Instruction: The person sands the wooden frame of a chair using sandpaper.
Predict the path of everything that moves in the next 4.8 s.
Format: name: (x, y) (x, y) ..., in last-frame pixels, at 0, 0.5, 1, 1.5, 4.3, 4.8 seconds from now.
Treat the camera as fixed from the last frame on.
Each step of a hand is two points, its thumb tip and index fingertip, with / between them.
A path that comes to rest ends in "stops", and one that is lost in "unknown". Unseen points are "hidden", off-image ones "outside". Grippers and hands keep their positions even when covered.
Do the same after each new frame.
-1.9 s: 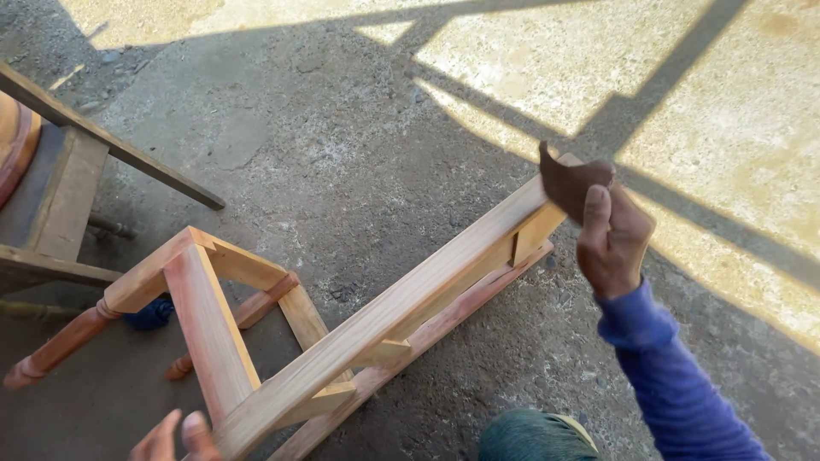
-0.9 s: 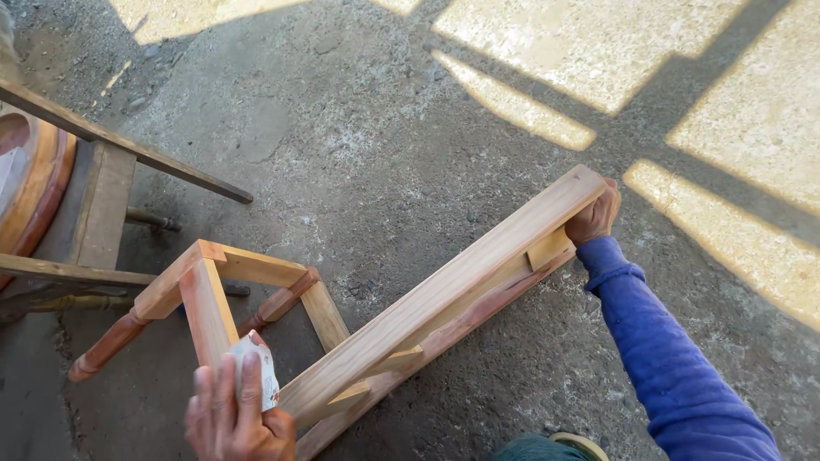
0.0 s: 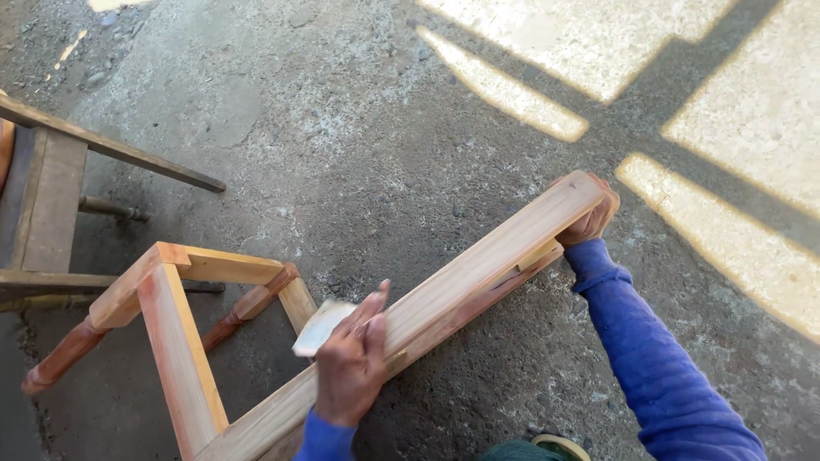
sheet of sandpaper: (327, 329) (421, 277) (466, 253) (478, 245) (214, 417) outside
unfinished wooden chair frame: (275, 416) (290, 402) (304, 389) (304, 392) hidden hidden
left hand: (386, 313)/(388, 285) (442, 286)/(443, 254) (475, 262)/(479, 231) (492, 265)/(494, 231) (277, 397)/(253, 382) outside/(163, 458)

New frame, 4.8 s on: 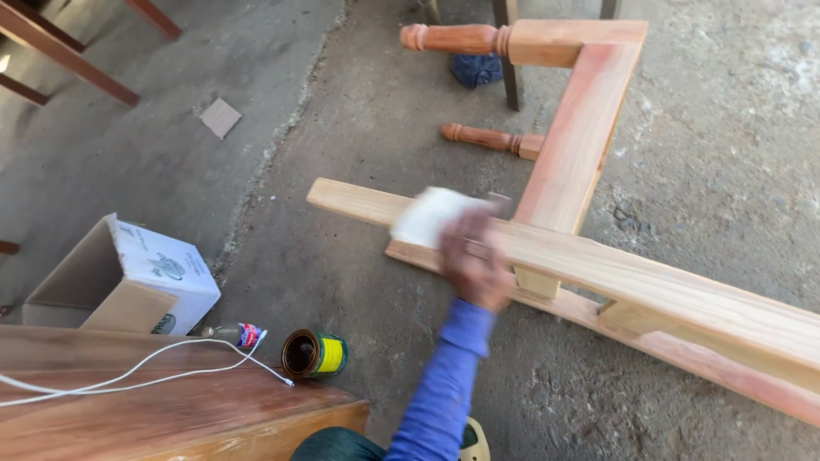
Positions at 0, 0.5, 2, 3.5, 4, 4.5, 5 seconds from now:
sheet of sandpaper: (439, 219) (381, 198) (450, 191) (461, 191) (469, 192) (495, 171) (655, 235)
unfinished wooden chair frame: hidden (567, 253) (557, 249) (569, 254) (576, 256) (593, 241) (566, 245)
left hand: (506, 245)/(504, 215) (442, 208)/(439, 198) (520, 203)/(508, 197) (510, 189)/(500, 212) (518, 188)/(510, 209) (535, 170)/(533, 149) (736, 267)/(732, 250)

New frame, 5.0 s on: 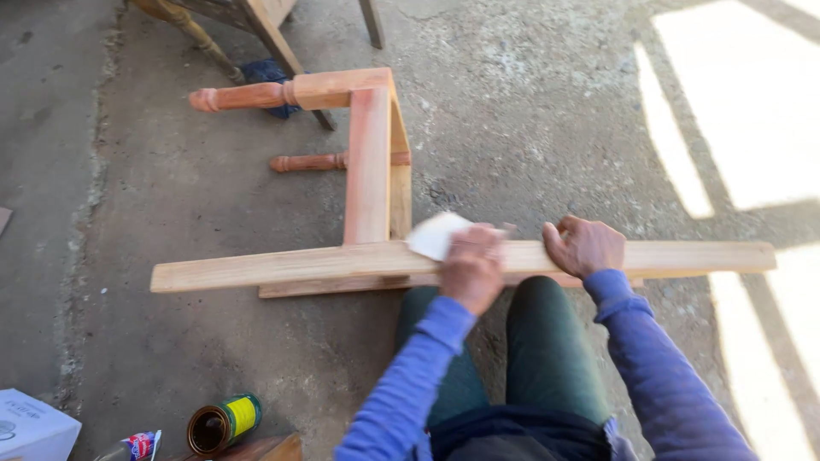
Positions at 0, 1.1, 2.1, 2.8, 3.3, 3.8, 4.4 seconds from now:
sheet of sandpaper: (439, 237) (442, 239) (382, 234) (385, 239) (374, 234) (231, 384) hidden
left hand: (489, 244)/(485, 232) (490, 246)/(479, 229) (439, 241)/(435, 221) (441, 243)/(438, 217) (425, 249)/(420, 235) (204, 381)/(220, 375) (264, 261)/(252, 249)
right hand: (547, 226)/(560, 232) (547, 226)/(559, 239) (545, 233)/(559, 243) (544, 237)/(556, 250) (538, 238)/(551, 245) (400, 309)/(405, 261) (394, 276)/(381, 244)

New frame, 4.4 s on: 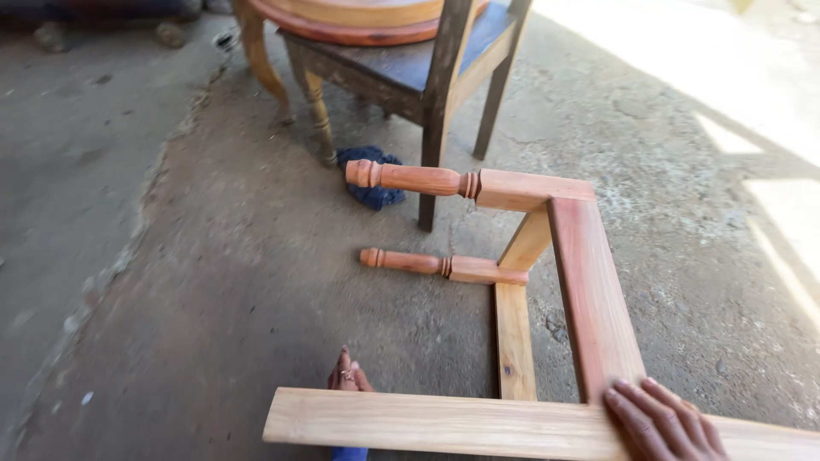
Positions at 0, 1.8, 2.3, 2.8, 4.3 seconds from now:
sheet of sandpaper: hidden (354, 234) hidden hidden outside
unfinished wooden chair frame: (602, 403) (602, 403) (602, 403) (602, 403) (572, 413)
dark blue cloth: (372, 177) (373, 152) (380, 282) hidden outside
left hand: (361, 366)/(352, 347) (387, 202)/(376, 194) (394, 290)/(393, 291) unknown

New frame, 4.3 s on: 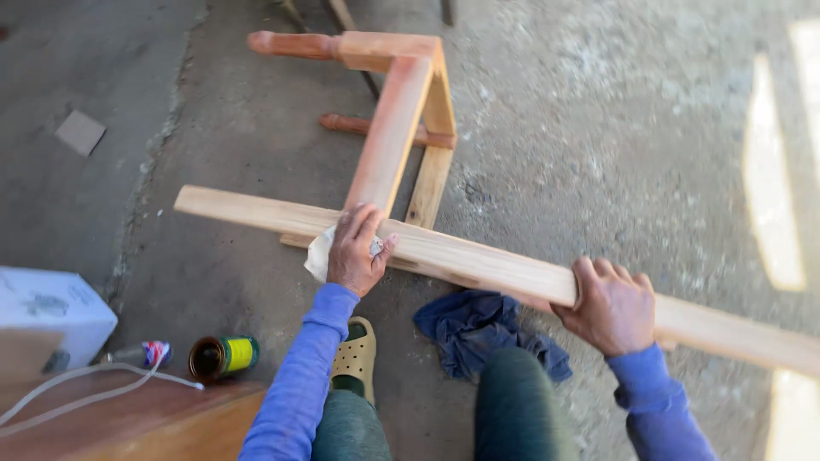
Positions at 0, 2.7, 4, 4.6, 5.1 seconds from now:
sheet of sandpaper: (327, 254) (204, 243) (344, 250) (422, 249) (499, 263)
unfinished wooden chair frame: (391, 237) (445, 244) (406, 214) (401, 214) (401, 205)
left hand: (395, 235)/(377, 212) (232, 199)/(213, 189) (411, 231)/(404, 204) (485, 251)/(486, 224) (561, 276)/(561, 247)
right hand: (552, 303)/(580, 278) (475, 280)/(487, 252) (615, 286)/(633, 263) (616, 288)/(629, 263) (603, 289)/(623, 260)

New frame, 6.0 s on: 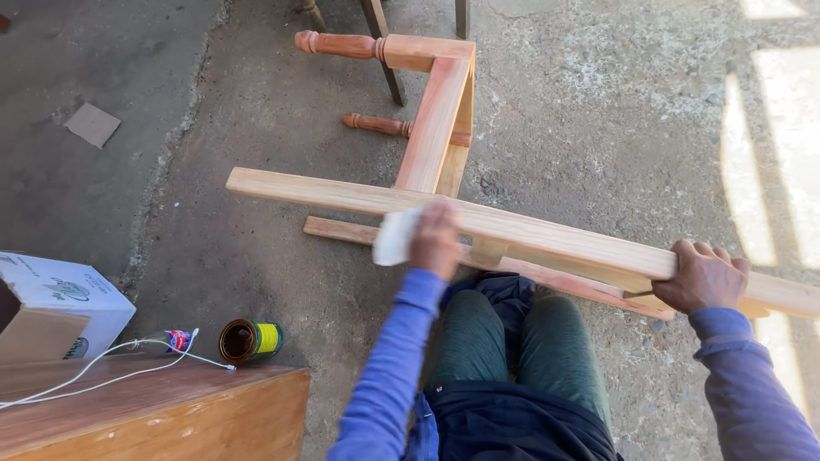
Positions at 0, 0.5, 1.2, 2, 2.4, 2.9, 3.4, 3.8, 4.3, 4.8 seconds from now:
sheet of sandpaper: (398, 237) (473, 241) (480, 236) (392, 224) (524, 241) (430, 234) (461, 237) (406, 226) (418, 219) (481, 213)
left hand: (452, 226)/(451, 207) (517, 244)/(520, 222) (529, 237)/(528, 215) (446, 209)/(443, 196) (574, 242)/(569, 221) (485, 222)/(482, 206) (519, 229)/(514, 210) (464, 208)/(457, 191) (476, 211)/(474, 197) (542, 225)/(546, 216)
right hand: (652, 282)/(671, 258) (642, 286)/(673, 266) (645, 284)/(671, 259) (658, 282)/(682, 258) (664, 287)/(688, 263) (677, 294)/(696, 266) (685, 295)/(712, 268) (687, 294)/(714, 269) (707, 299)/(735, 281) (708, 298)/(729, 279)

